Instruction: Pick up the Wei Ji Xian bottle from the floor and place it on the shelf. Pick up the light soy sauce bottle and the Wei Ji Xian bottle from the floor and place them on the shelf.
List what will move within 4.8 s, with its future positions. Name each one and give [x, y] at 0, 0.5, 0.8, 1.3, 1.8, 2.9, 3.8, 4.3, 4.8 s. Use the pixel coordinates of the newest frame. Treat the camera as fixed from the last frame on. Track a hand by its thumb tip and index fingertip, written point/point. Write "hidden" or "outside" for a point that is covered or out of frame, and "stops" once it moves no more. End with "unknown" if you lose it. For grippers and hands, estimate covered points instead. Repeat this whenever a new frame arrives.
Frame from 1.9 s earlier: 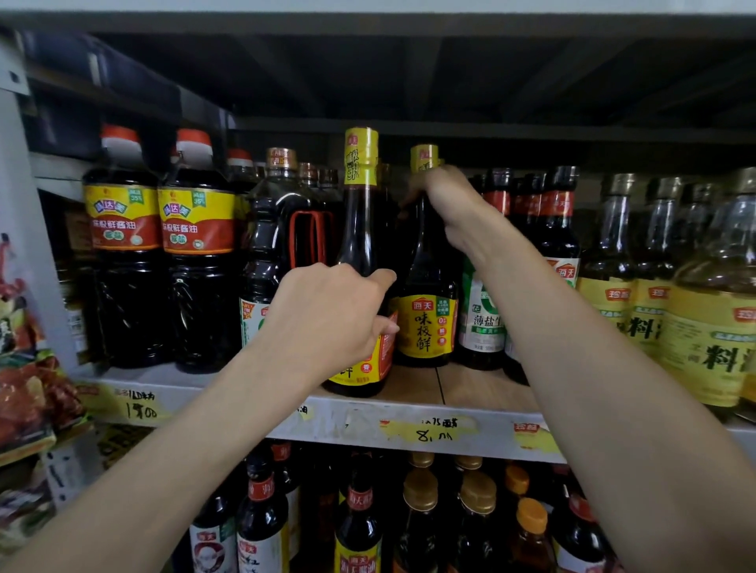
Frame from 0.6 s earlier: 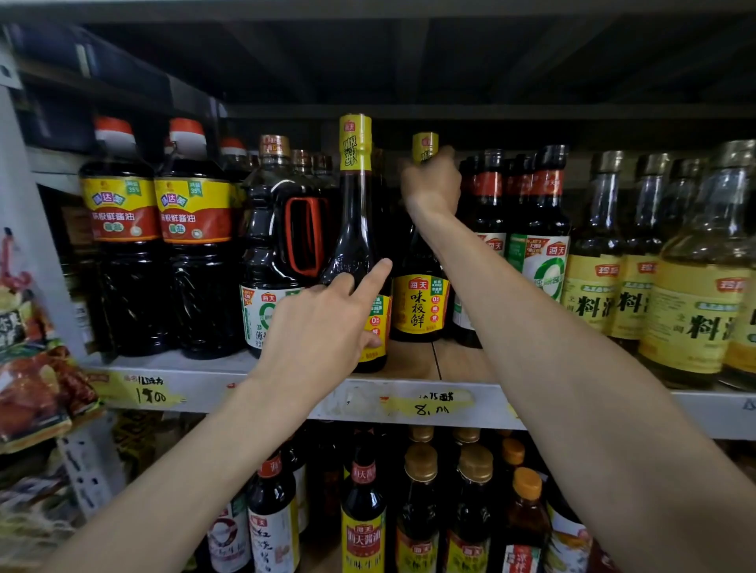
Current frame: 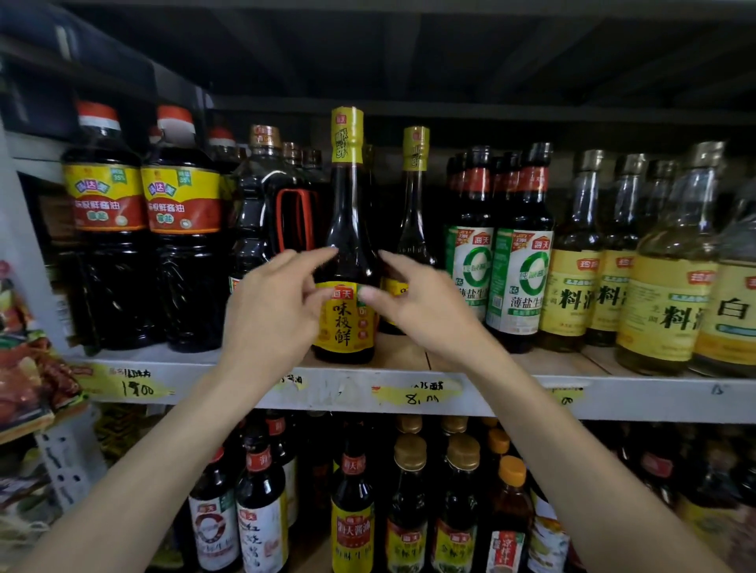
left hand: [330, 288]/[335, 237] [340, 295]/[338, 248] [592, 476]/[574, 484] outside outside outside outside outside outside
right hand: [358, 289]/[378, 247] [354, 308]/[387, 248] [627, 509]/[609, 492] outside outside outside outside unknown

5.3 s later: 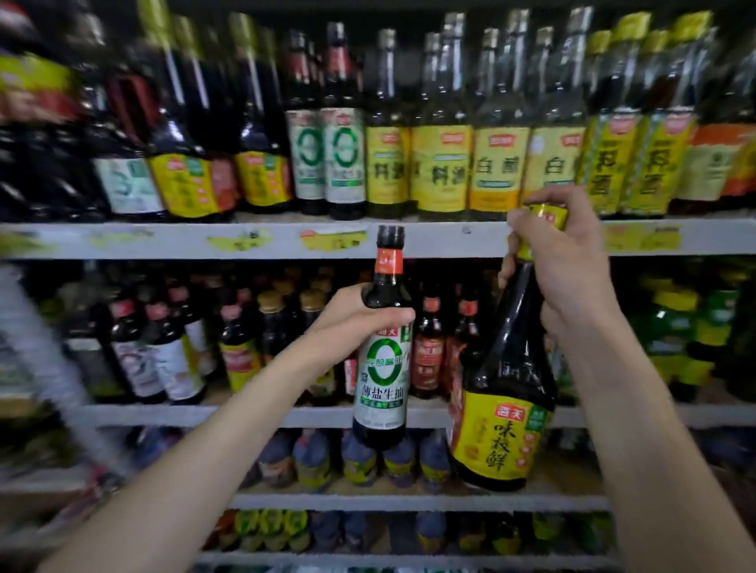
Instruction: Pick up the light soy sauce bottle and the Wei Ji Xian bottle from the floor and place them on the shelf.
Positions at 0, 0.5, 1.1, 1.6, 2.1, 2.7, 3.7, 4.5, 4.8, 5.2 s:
Wei Ji Xian soy sauce bottle, yellow label: [512, 366] [303, 369] [181, 327] [186, 268] [214, 84] [249, 135] [239, 139] stops
light soy sauce bottle, green-white label: [384, 343] [191, 361] [24, 319] [47, 243] [68, 144] [38, 102] outside [133, 87] [266, 84] [310, 98]
left hand: [414, 315]/[401, 311] [206, 352]/[208, 330] [47, 284]/[55, 289] [51, 192]/[77, 213] [80, 95]/[70, 116] [40, 50]/[45, 71] outside [132, 27]/[138, 70] [282, 33]/[273, 57] [335, 64]/[306, 54]
right hand: [512, 211]/[529, 202] [284, 243]/[287, 235] [141, 191]/[143, 178] [118, 103]/[125, 87] outside outside [148, 53]/[156, 19] [131, 158]/[188, 111] [266, 165]/[306, 114] [299, 160]/[335, 119]

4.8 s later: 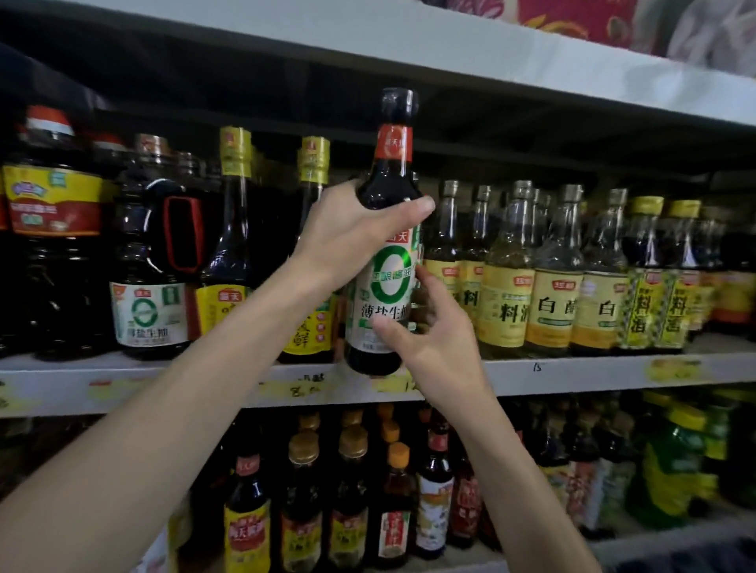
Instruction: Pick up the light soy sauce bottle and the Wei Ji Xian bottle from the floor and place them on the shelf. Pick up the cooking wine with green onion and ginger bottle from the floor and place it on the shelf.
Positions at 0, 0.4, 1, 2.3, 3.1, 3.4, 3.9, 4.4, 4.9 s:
light soy sauce bottle, green-white label: [385, 239] [424, 241] [392, 262] hidden hidden hidden hidden hidden hidden
left hand: [432, 204]/[408, 220] [433, 217]/[405, 205] [403, 240]/[396, 202] outside outside outside outside outside outside
right hand: [369, 315]/[404, 261] [376, 298]/[407, 256] [354, 313]/[386, 289] outside outside outside outside outside outside

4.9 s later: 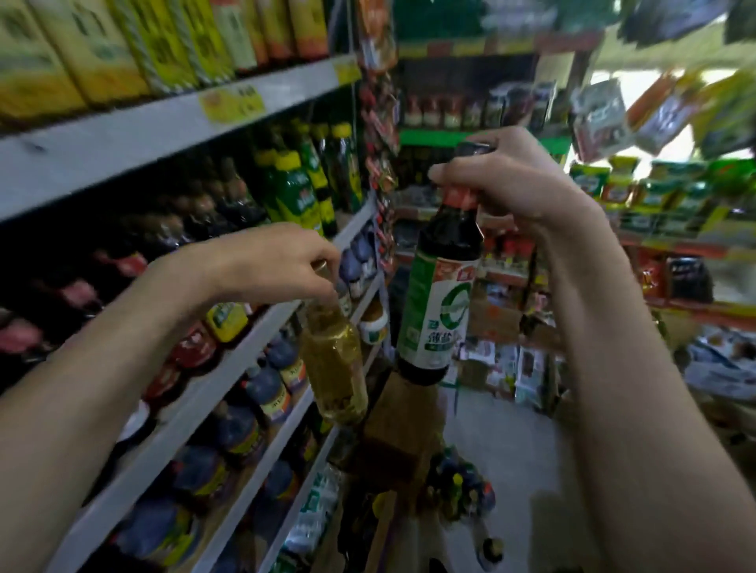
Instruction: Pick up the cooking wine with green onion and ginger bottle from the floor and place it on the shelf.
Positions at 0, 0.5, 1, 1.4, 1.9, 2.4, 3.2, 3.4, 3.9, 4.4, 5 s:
light soy sauce bottle, green-white label: [442, 272] [331, 167] [61, 18] outside outside outside outside outside outside outside hidden
scallion-ginger cooking wine bottle, orange-banded label: [332, 352] [248, 289] outside hidden hidden hidden outside [39, 25] [85, 14] outside outside
left hand: [347, 297]/[332, 293] [248, 209]/[239, 207] outside unknown
right hand: [429, 174]/[454, 178] [270, 31]/[308, 42] outside unknown

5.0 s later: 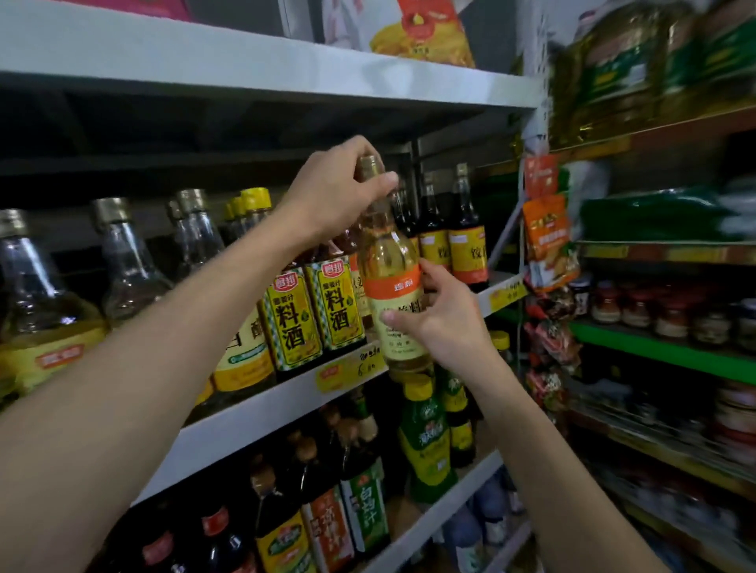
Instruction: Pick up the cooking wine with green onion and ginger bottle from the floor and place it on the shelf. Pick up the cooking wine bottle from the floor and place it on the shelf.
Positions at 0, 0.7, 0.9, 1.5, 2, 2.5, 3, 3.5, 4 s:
scallion-ginger cooking wine bottle, orange-banded label: [392, 274] [369, 258] [366, 263] hidden hidden hidden hidden hidden hidden
left hand: [397, 172]/[385, 171] [377, 185]/[349, 172] [371, 193]/[341, 189] [531, 554]/[519, 566] outside outside outside outside outside
right hand: [375, 315]/[402, 260] [355, 291]/[369, 257] [354, 289]/[367, 258] outside outside outside outside outside outside

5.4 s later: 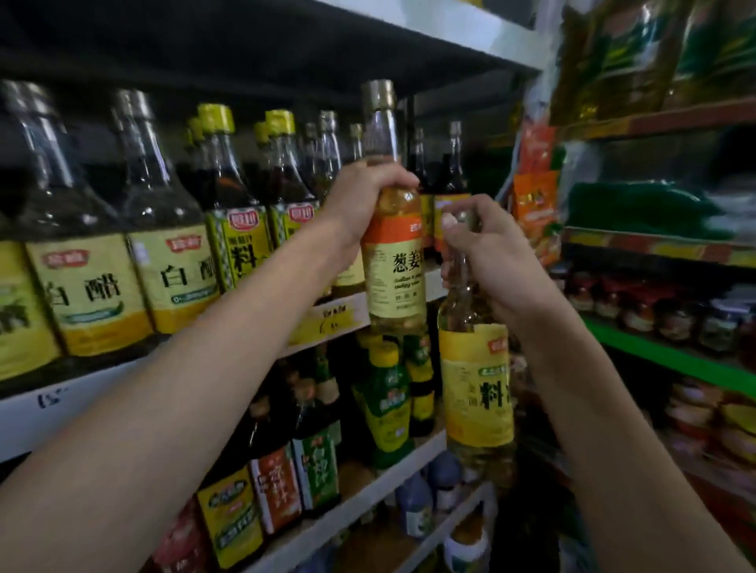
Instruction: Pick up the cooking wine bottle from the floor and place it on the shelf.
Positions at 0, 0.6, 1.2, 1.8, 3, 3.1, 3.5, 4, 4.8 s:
scallion-ginger cooking wine bottle, orange-banded label: [392, 225] [400, 182] [404, 183] [389, 201] [377, 200] stops
cooking wine bottle, yellow label: [476, 354] [469, 311] [456, 305] [450, 317] [432, 308] [406, 299] [254, 325] outside outside
left hand: [418, 185]/[411, 186] [426, 152]/[415, 151] [429, 147]/[421, 146] [403, 166]/[395, 149] [411, 239]/[409, 240] [418, 257]/[422, 255] [229, 247]/[300, 274] outside outside
right hand: [443, 214]/[441, 212] [395, 220]/[401, 217] [394, 219]/[401, 226] [376, 235]/[390, 245] [410, 187]/[425, 202] [389, 165]/[403, 188] [182, 146]/[193, 158] outside outside

